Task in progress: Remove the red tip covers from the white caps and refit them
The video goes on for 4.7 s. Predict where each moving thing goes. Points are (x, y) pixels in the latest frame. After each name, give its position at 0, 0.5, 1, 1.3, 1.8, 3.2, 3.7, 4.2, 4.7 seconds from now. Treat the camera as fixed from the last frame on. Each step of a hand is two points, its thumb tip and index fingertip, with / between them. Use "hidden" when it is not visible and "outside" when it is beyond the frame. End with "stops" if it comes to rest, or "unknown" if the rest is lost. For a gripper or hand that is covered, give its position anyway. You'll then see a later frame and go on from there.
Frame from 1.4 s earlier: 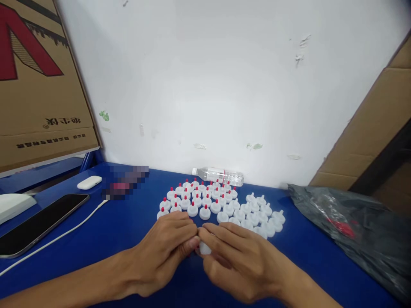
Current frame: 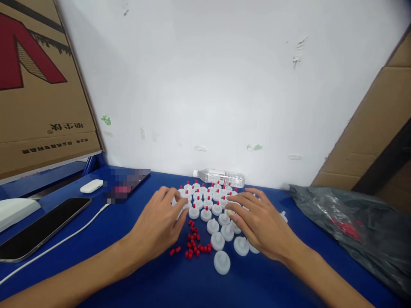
white plastic cap: (224, 219) (225, 219) (206, 262) (209, 254) (254, 193) hidden hidden hidden hidden
white plastic cap: hidden hidden hidden hidden hidden hidden (200, 218) (216, 193) (236, 192)
left hand: (184, 206)/(186, 208) (172, 207)/(164, 220) (202, 261)/(190, 263) (197, 247)/(193, 261) (195, 224)/(199, 228) (191, 219)/(198, 228) (191, 217)/(192, 216) (181, 194)/(175, 224) (197, 230)/(207, 234)
right hand: (233, 213)/(225, 211) (227, 222)/(224, 224) (195, 293)/(197, 242) (198, 263)/(205, 246) (252, 191)/(250, 191) (233, 188)/(230, 193) (203, 229)/(196, 212) (223, 197)/(214, 195) (235, 186)/(237, 196)

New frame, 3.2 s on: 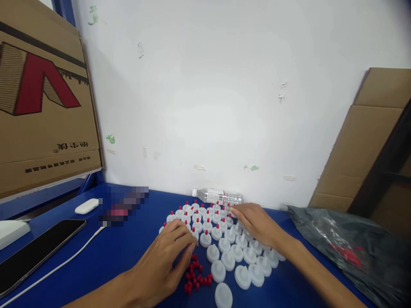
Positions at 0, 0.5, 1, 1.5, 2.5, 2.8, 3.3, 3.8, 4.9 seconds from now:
white plastic cap: hidden (202, 245) (216, 216) (236, 215) hidden hidden hidden hidden hidden
white plastic cap: hidden hidden hidden hidden (220, 211) (203, 256) (216, 216) (234, 217) hidden
left hand: (192, 246)/(199, 256) (192, 244)/(192, 243) (183, 219)/(176, 253) (198, 259)/(208, 264) (190, 242)/(198, 238) (194, 247)/(197, 254) (185, 226)/(173, 250) (202, 269)/(209, 270) (192, 248)/(200, 253)
right hand: (233, 210)/(230, 215) (205, 258)/(198, 239) (224, 221)/(215, 219) (235, 208)/(238, 218) (218, 215)/(209, 203) (203, 262)/(179, 221) (219, 215)/(208, 208) (229, 210)/(234, 220) (217, 220)/(230, 235)

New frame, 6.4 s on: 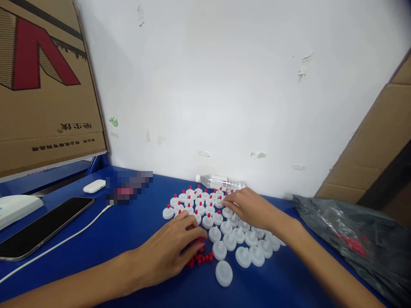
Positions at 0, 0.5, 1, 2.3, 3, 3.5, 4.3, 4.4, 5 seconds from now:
white plastic cap: hidden hidden (231, 212) (210, 238) (221, 211) hidden hidden hidden hidden
left hand: (201, 243)/(209, 243) (196, 235)/(205, 240) (195, 234)/(206, 236) (200, 239)/(198, 245) (201, 242)/(205, 244) (193, 225)/(199, 229) (193, 225)/(198, 231) (193, 224)/(199, 231) (196, 226)/(195, 234)
right hand: (223, 202)/(230, 213) (230, 208)/(222, 208) (226, 214)/(218, 217) (211, 251)/(197, 228) (219, 204)/(228, 216) (213, 207)/(224, 219) (203, 222)/(213, 231) (202, 219)/(208, 224) (203, 236)/(196, 229)

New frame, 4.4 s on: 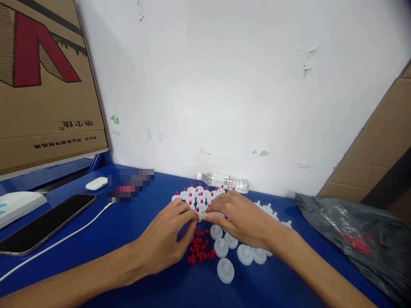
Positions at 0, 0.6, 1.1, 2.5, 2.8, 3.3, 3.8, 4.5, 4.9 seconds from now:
white plastic cap: hidden (204, 229) (216, 213) hidden hidden hidden hidden hidden hidden
white plastic cap: hidden hidden hidden (205, 220) (206, 224) (203, 229) (228, 202) (252, 177) (250, 194)
left hand: (194, 221)/(200, 228) (198, 223)/(196, 231) (196, 218)/(188, 236) (194, 218)/(200, 219) (196, 230)/(196, 237) (194, 226)/(188, 238) (195, 215)/(184, 236) (201, 235)/(205, 240) (192, 216)/(200, 212)
right hand: (204, 216)/(209, 222) (204, 233)/(197, 226) (210, 218)/(208, 213) (193, 247)/(190, 211) (199, 234)/(202, 227) (196, 238)/(202, 229) (193, 227)/(198, 222) (248, 175)/(248, 173) (251, 191)/(249, 193)

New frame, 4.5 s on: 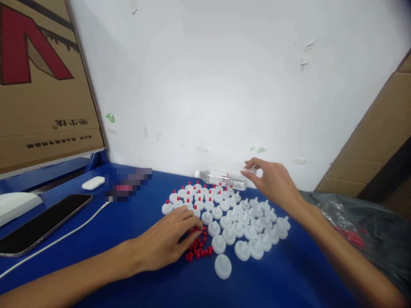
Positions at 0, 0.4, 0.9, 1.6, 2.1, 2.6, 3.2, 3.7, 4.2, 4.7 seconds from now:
white plastic cap: (249, 174) (247, 191) hidden hidden hidden hidden hidden hidden hidden hidden
white plastic cap: hidden hidden hidden (200, 220) (251, 181) (253, 193) hidden hidden hidden hidden
white plastic cap: hidden hidden hidden hidden hidden hidden hidden (236, 186) (200, 217) (250, 179)
left hand: (199, 232)/(202, 237) (189, 214)/(197, 210) (187, 214)/(196, 204) (193, 216)/(187, 229) (195, 218)/(194, 225) (193, 222)/(200, 223) (192, 221)/(199, 217) (191, 216)/(197, 209) (194, 212)/(194, 223) (194, 212)/(184, 227)
right hand: (245, 172)/(246, 170) (248, 188)/(246, 190) (246, 182)/(245, 187) (192, 229)/(197, 221) (249, 179)/(249, 178) (250, 190)/(256, 192) (234, 182)/(235, 190) (230, 183)/(231, 183) (194, 220)/(189, 213) (249, 175)/(246, 174)

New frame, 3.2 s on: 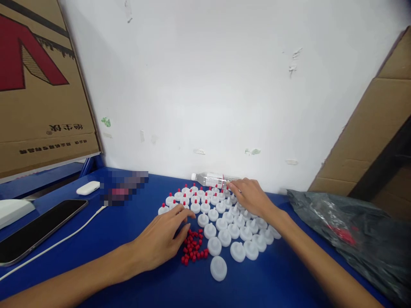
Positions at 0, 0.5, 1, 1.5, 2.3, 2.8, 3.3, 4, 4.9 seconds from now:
white plastic cap: hidden (231, 188) (195, 219) (245, 181) hidden hidden hidden hidden hidden
left hand: (188, 224)/(195, 220) (187, 219)/(193, 212) (189, 215)/(189, 226) (189, 215)/(179, 230) (189, 224)/(196, 225) (192, 230)/(198, 227) (188, 217)/(188, 220) (187, 213)/(180, 228) (191, 225)/(190, 234)
right hand: (229, 184)/(231, 191) (225, 185)/(227, 184) (189, 223)/(185, 216) (243, 177)/(241, 176) (251, 180)/(257, 188) (217, 195)/(223, 207) (196, 222)/(191, 217) (198, 216)/(190, 221) (212, 202)/(218, 212)

